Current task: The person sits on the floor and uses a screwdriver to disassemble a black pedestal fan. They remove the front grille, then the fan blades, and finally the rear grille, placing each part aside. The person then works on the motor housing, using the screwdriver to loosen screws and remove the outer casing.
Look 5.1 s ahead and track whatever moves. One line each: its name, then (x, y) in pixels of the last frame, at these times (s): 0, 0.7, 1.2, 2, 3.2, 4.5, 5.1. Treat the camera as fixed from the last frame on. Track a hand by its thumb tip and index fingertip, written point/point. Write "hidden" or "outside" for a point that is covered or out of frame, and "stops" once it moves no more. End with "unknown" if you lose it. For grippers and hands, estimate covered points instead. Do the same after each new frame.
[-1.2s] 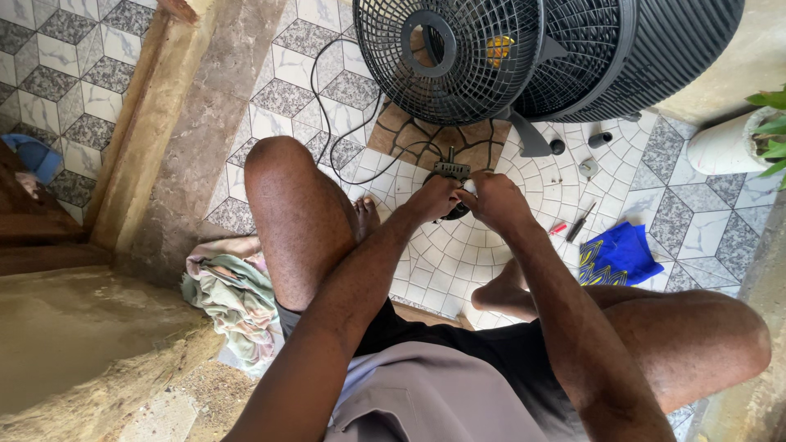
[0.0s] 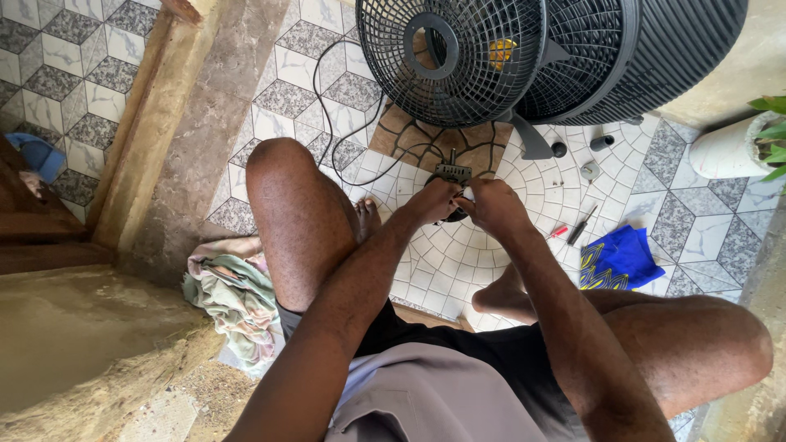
right hand: (455, 203)/(472, 193) (474, 210)/(453, 191) (460, 203)/(467, 188) (465, 203)/(456, 183) (454, 196)/(473, 189) (454, 197)/(471, 195) (453, 202)/(476, 198)

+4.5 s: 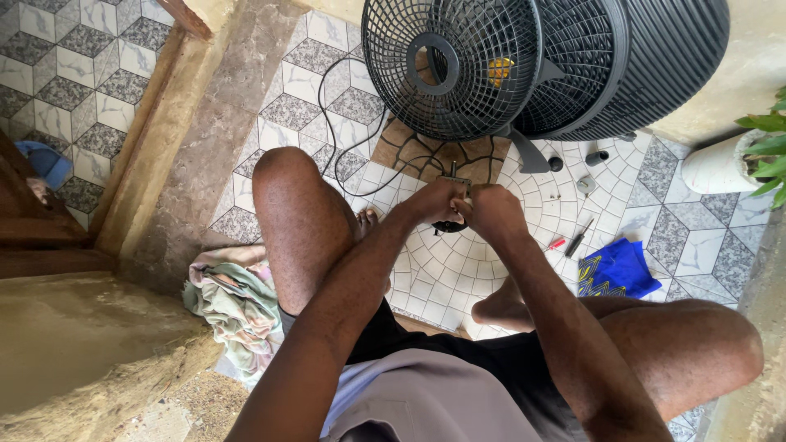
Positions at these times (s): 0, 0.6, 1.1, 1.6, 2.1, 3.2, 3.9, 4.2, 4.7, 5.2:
left hand: (461, 221)/(460, 208) (460, 220)/(464, 210) (456, 221)/(465, 208) (458, 220)/(465, 211) (463, 220)/(467, 207) (457, 220)/(463, 208) (457, 219)/(460, 207) (455, 219)/(458, 212) (452, 216)/(454, 211) (431, 213)/(436, 210)
right hand: (455, 207)/(472, 205) (455, 212)/(477, 208) (454, 224)/(459, 198) (465, 215)/(455, 198) (472, 213)/(460, 198) (469, 216)/(457, 199) (457, 216)/(466, 195) (468, 214)/(462, 197) (468, 218)/(466, 202) (473, 219)/(478, 208)

